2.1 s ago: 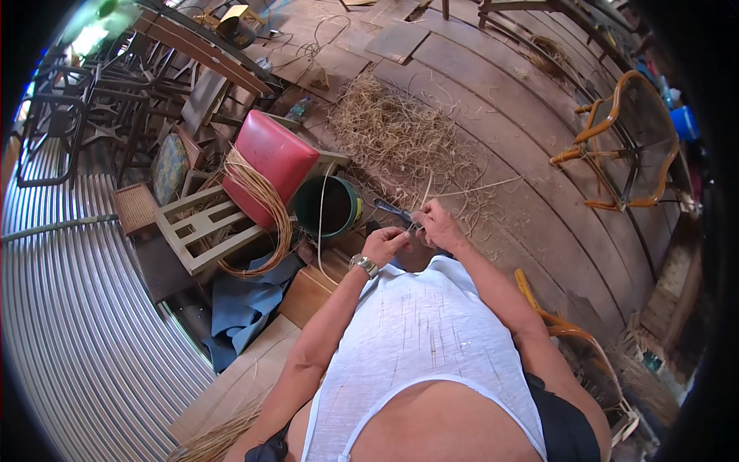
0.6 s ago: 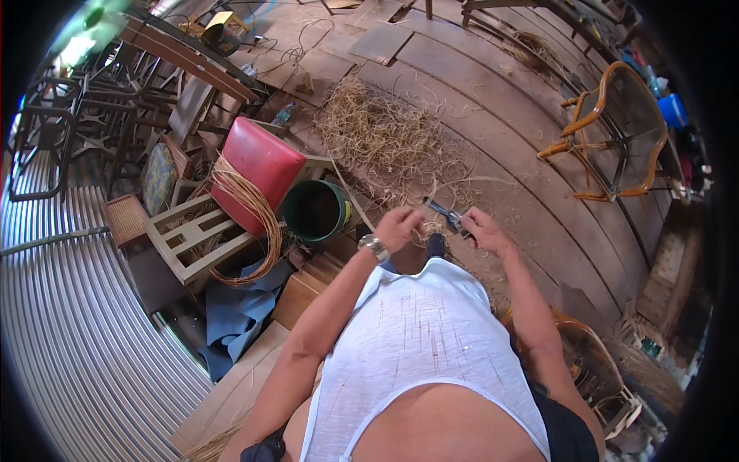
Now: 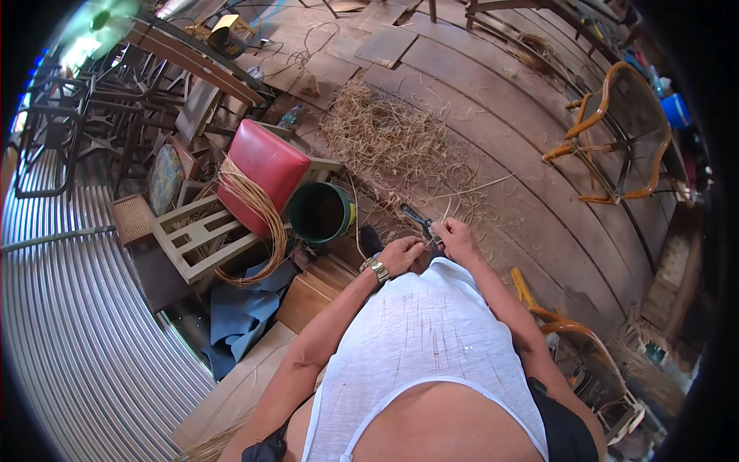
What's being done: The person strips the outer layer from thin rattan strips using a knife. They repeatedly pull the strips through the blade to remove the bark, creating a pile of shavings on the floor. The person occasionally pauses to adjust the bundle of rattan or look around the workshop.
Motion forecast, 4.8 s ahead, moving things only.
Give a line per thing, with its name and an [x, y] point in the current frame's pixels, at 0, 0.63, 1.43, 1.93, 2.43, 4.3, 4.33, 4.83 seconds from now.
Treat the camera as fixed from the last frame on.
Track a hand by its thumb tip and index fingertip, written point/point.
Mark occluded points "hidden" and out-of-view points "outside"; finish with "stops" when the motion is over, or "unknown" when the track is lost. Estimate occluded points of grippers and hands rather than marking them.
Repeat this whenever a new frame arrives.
dark metal shaving tool: [426, 224] [492, 168] [524, 183] [409, 211] [560, 171] [536, 203] [525, 203] [444, 209]
thin rattan strip: [358, 237] [407, 251] [416, 249] [432, 197] [364, 258] [425, 247] [428, 247] [399, 242]
left hand: [424, 246]/[424, 249] [323, 311]/[318, 312] [322, 291]/[318, 296] [421, 226]/[418, 240] [318, 281]/[309, 282] [338, 272]/[342, 270] [349, 268]/[353, 266] [350, 260]/[350, 262]
right hand: [435, 224]/[439, 235] [501, 167]/[503, 178] [527, 181]/[525, 194] [420, 209]/[427, 221] [566, 170]/[563, 178] [545, 205]/[549, 211] [533, 202]/[537, 208] [455, 205]/[457, 212]

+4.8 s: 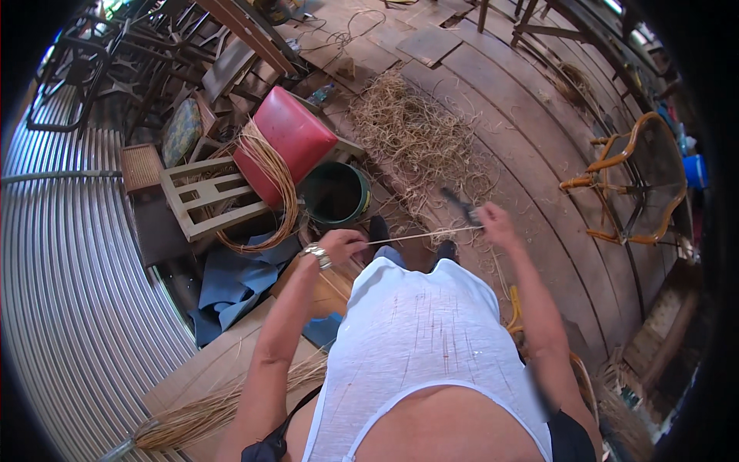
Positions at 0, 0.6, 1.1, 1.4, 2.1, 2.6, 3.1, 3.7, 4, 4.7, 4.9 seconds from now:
dark metal shaving tool: [468, 211] [583, 201] [573, 192] [568, 187] [515, 195] [479, 166] [359, 133] [479, 188] [465, 188] [430, 189] hidden
thin rattan strip: [418, 236] [446, 251] [434, 247] [429, 243] [389, 232] [327, 213] [372, 168] [292, 294] [236, 402] [208, 438] [207, 434]
left hand: [366, 245]/[364, 247] [332, 272]/[325, 274] [328, 270]/[322, 274] [322, 272]/[314, 275] [284, 247]/[282, 249] [175, 253]/[176, 260] [389, 178]/[377, 163] [200, 393]/[204, 392] outside [150, 461]/[148, 458] [142, 456]/[141, 453]
right hand: [479, 210]/[479, 217] [591, 210]/[580, 211] [582, 199]/[573, 203] [577, 193]/[568, 198] [524, 194]/[523, 202] [488, 163]/[493, 170] [372, 123]/[370, 135] [478, 178]/[486, 184] [519, 205]/[528, 214] [427, 188]/[434, 183] [421, 207]/[429, 202]

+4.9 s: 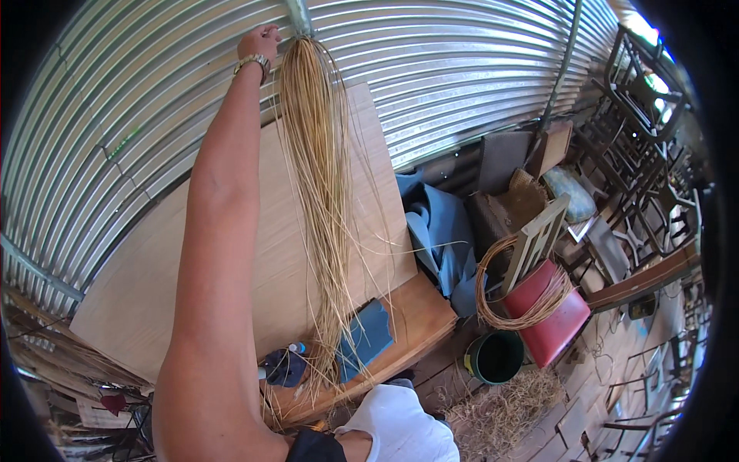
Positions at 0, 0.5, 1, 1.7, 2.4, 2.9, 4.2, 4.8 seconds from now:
long straight bundle of rattan strips: [320, 185] [320, 185] [330, 198] [319, 220] hidden hidden [315, 187] [315, 187]
left hand: [274, 29]/[277, 30] [295, 45]/[295, 47] [326, 56]/[294, 50] [309, 150]/[298, 143] [372, 287]/[361, 282] [374, 313]/[358, 298] outside [498, 457]/[510, 450]
right hand: [493, 447]/[491, 450] [489, 449]/[485, 453] [477, 457]/[472, 461] outside outside outside outside outside

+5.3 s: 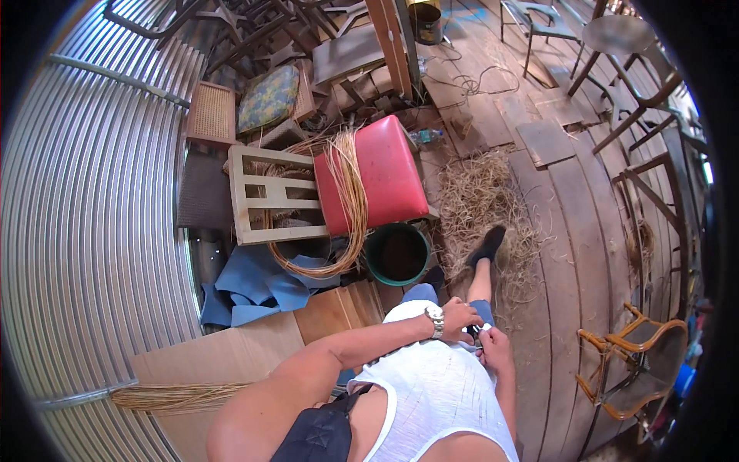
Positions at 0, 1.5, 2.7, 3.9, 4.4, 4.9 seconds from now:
dark metal shaving tool: [473, 334] [508, 327] hidden [511, 317] [500, 318] [493, 311]
coil of rattan strips: [353, 199] hidden hidden [353, 191] [352, 182] [368, 185]
left hand: [468, 344]/[479, 326] [502, 334]/[511, 319] unknown
right hand: [482, 332]/[480, 341] [510, 325]/[508, 332] [564, 353]/[564, 357] [518, 314]/[523, 322] [507, 316]/[512, 325] [499, 308]/[504, 317]

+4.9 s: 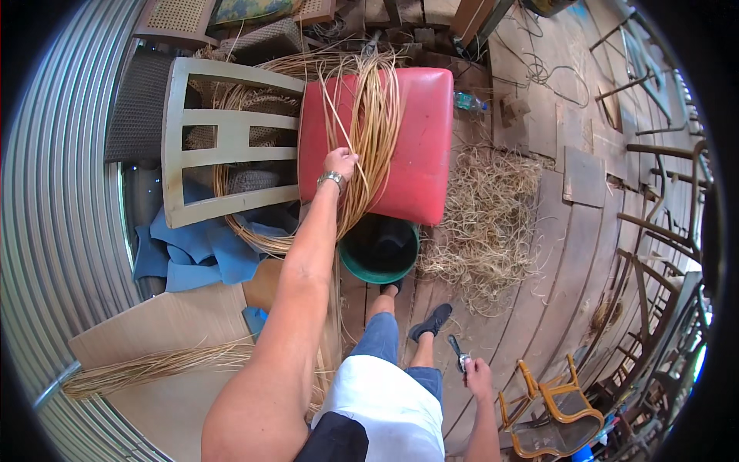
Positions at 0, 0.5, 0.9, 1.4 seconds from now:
left hand: [357, 156]/[352, 151] [342, 155]/[332, 134] [360, 156]/[354, 156] [367, 190]/[363, 190]

